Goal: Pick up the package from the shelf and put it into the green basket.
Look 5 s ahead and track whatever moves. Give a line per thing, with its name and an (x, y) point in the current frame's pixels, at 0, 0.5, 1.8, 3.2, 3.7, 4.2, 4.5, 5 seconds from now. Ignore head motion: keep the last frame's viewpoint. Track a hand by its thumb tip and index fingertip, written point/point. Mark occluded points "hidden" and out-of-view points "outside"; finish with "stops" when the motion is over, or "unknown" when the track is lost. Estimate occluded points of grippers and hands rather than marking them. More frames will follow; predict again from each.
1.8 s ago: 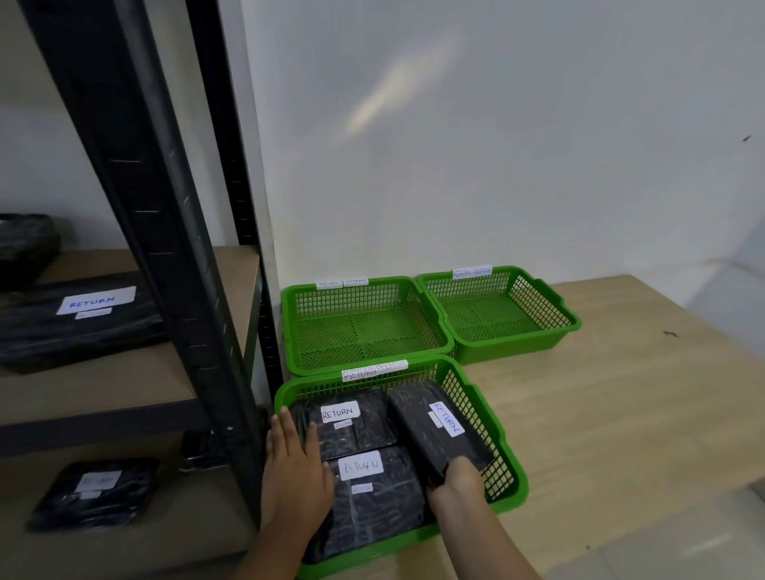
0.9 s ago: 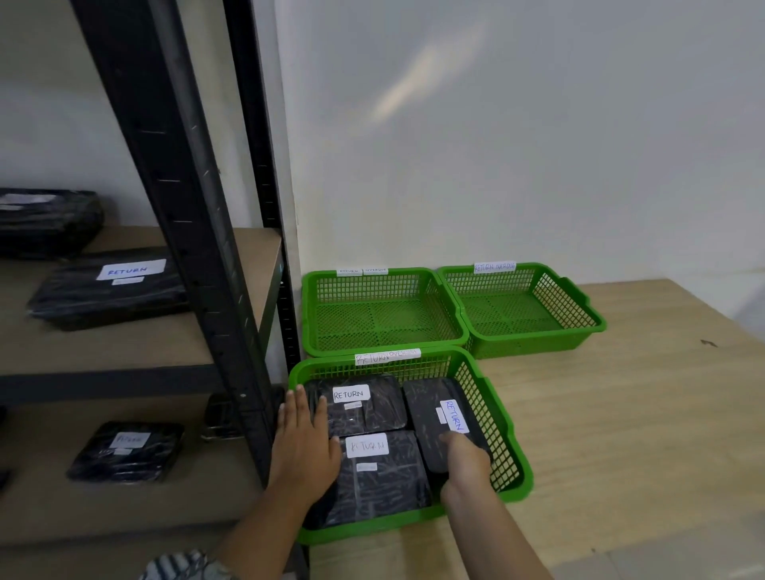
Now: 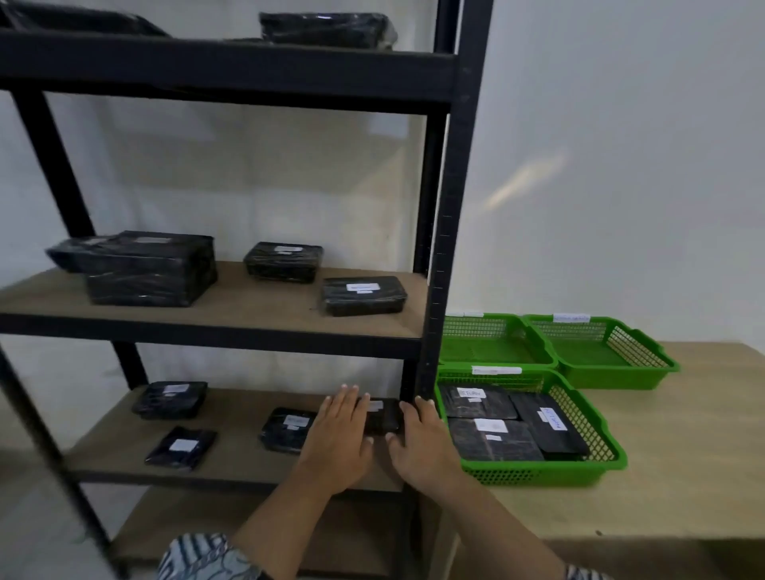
smooth black RETURN package: (363, 295) (363, 295) (366, 294) (366, 309) (407, 384) (543, 420) (563, 399) (523, 352)
left hand: (372, 427)/(367, 382) (309, 381)/(304, 336) (315, 307)/(316, 294) (313, 310)/(315, 295) (339, 363)/(334, 338) (476, 429)/(472, 397) (507, 404)/(501, 375) (475, 368)/(464, 352)
right hand: (388, 428)/(403, 394) (322, 384)/(336, 345) (387, 290)/(401, 291) (390, 310)/(404, 295) (441, 388)/(456, 368) (579, 431)/(593, 415) (597, 406)/(610, 396) (546, 354)/(556, 348)

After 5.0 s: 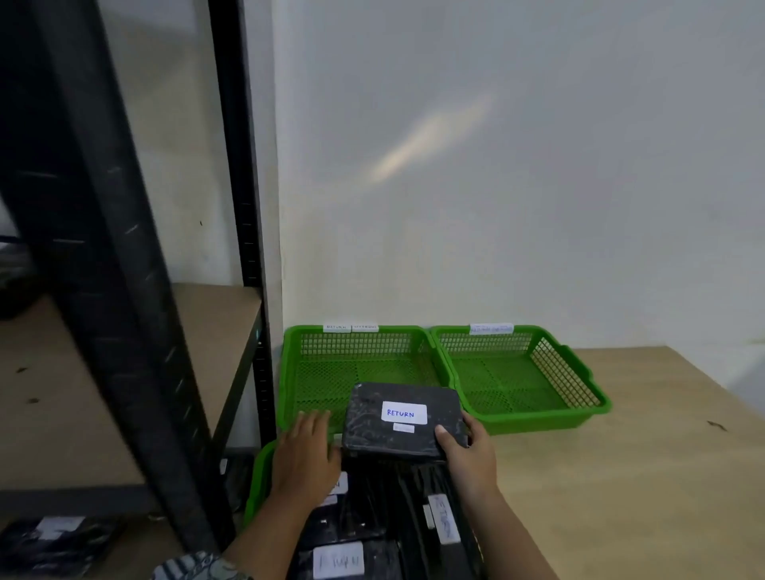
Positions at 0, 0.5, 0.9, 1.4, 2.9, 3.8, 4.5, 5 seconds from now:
smooth black RETURN package: (404, 422) (358, 387) (340, 374) (336, 368) (336, 374) stops
left hand: (333, 445)/(323, 413) (304, 418)/(277, 391) (304, 418)/(280, 392) (303, 415)/(277, 388) outside outside outside outside
right hand: (436, 429)/(454, 411) (380, 382)/(396, 373) (360, 372)/(380, 371) (364, 366)/(392, 364) outside outside outside outside/(30, 264)

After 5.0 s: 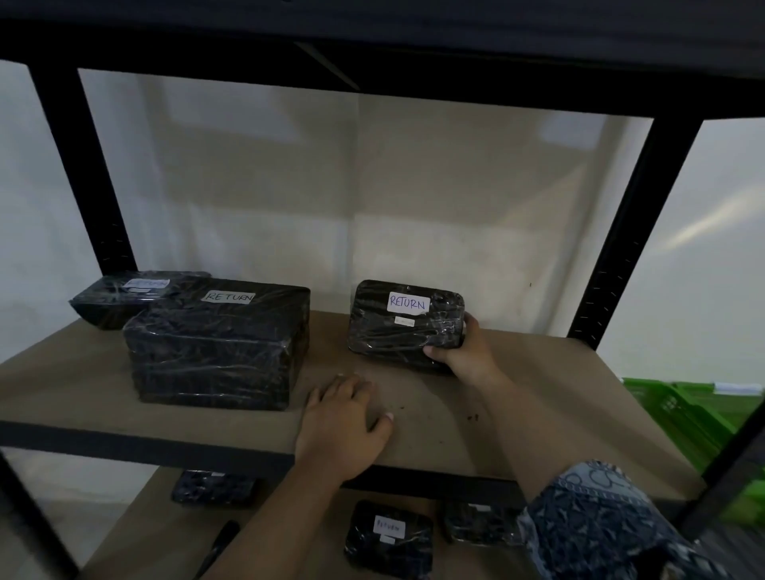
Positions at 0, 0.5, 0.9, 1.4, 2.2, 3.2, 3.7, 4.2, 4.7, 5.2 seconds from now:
plastic-wrapped black RETURN package: (406, 323) (413, 332) (455, 373) (613, 559) outside (724, 460) (654, 441) (635, 452) (628, 447) (627, 448)
left hand: (388, 406)/(372, 372) (390, 406)/(374, 372) (389, 408)/(374, 377) (480, 530)/(447, 476) outside (662, 497)/(630, 463) (614, 461)/(580, 434) (634, 459)/(583, 434) (621, 461)/(584, 432) (617, 459)/(582, 433)
right hand: (423, 353)/(457, 316) (431, 358)/(453, 335) (484, 396)/(504, 373) outside/(701, 546) outside outside/(764, 461) (689, 443)/(682, 444) (666, 457)/(662, 460) (659, 452)/(656, 427) (672, 447)/(669, 440)

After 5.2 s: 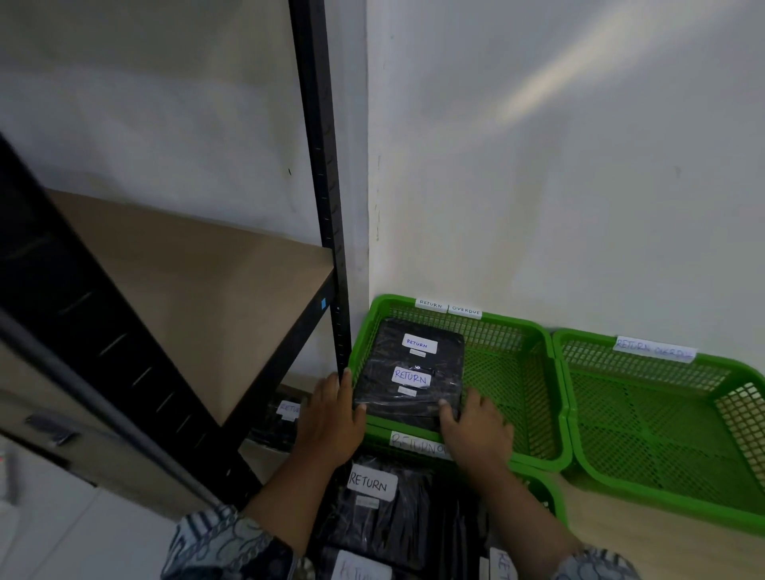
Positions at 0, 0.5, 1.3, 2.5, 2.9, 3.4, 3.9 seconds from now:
left hand: (362, 398)/(344, 363) (373, 474)/(373, 414) outside outside outside outside outside
right hand: (444, 398)/(467, 392) (436, 471)/(454, 438) outside/(9, 579) outside outside outside outside

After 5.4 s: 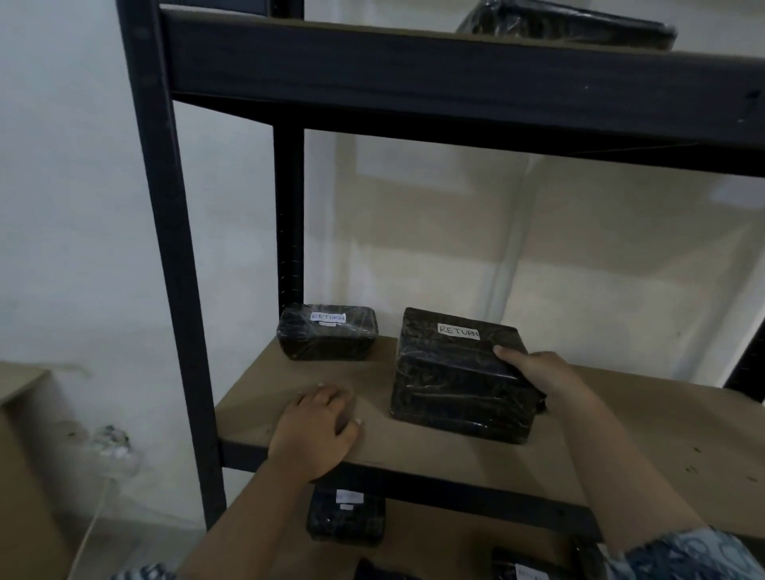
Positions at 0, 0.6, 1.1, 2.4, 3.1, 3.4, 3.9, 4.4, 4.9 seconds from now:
crinkly wrapped black RETURN package: (327, 331) (327, 331) (325, 327) (310, 363) outside outside outside outside outside
left hand: (359, 413)/(353, 382) (305, 400)/(304, 377) (304, 402)/(304, 376) (299, 409)/(297, 403) outside/(471, 553) outside outside outside outside
right hand: (488, 346)/(505, 366) (334, 312)/(363, 290) (347, 325)/(374, 333) (346, 379)/(375, 362) outside/(696, 573) outside outside outside outside

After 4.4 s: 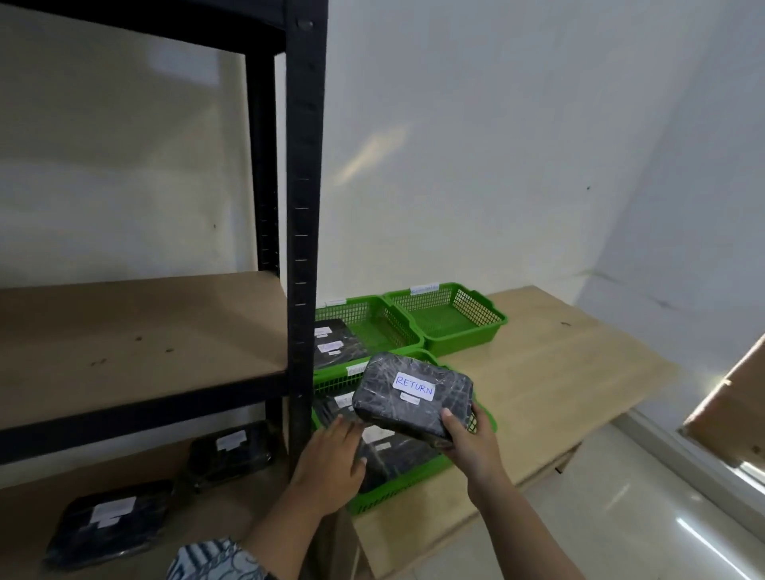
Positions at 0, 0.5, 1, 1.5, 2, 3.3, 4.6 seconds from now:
crinkly wrapped black RETURN package: (412, 397) (401, 339) (393, 308) (387, 308) (386, 303) (393, 348) hidden
left hand: (363, 453)/(364, 417) (362, 393)/(352, 370) (328, 363)/(303, 351) (329, 358)/(302, 367) (328, 367)/(303, 366) outside outside/(98, 576)
right hand: (441, 413)/(460, 401) (416, 353)/(434, 350) (394, 326)/(411, 338) (372, 329)/(377, 338) (377, 327)/(376, 331) (270, 560)/(263, 526) (203, 540)/(208, 521)

